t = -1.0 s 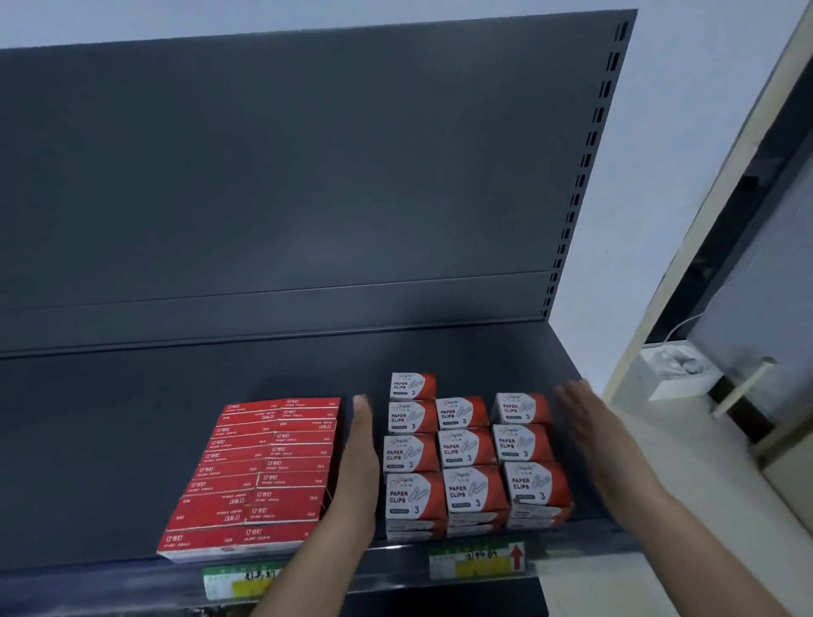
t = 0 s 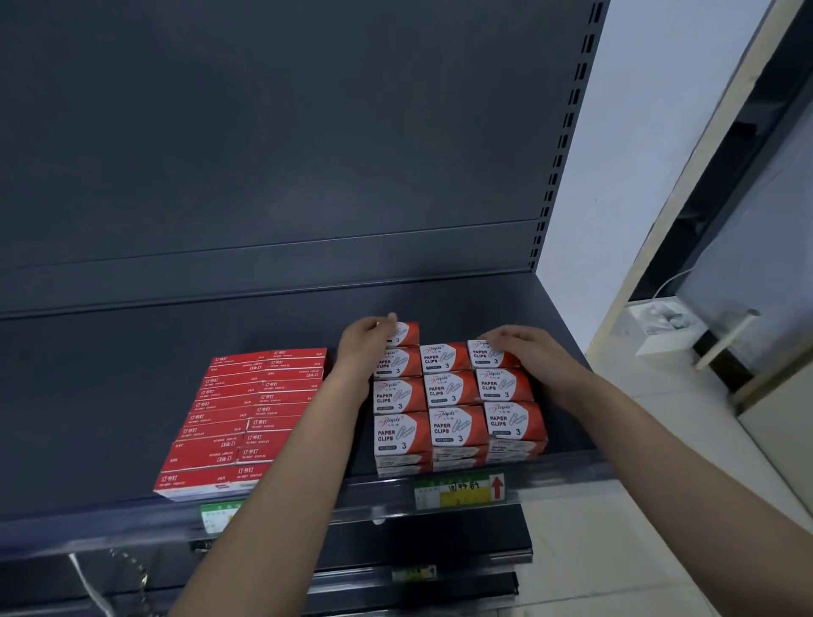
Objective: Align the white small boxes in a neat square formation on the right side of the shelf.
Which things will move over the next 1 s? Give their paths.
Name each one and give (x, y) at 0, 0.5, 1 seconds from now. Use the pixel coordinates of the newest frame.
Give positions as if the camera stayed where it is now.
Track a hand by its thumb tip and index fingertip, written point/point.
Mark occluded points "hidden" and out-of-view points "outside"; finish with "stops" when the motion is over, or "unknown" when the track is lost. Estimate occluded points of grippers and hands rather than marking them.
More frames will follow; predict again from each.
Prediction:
left hand: (398, 314)/(403, 328) (377, 315)/(393, 331) (380, 344)/(419, 361)
right hand: (488, 340)/(474, 348) (503, 325)/(496, 322) (509, 348)/(482, 360)

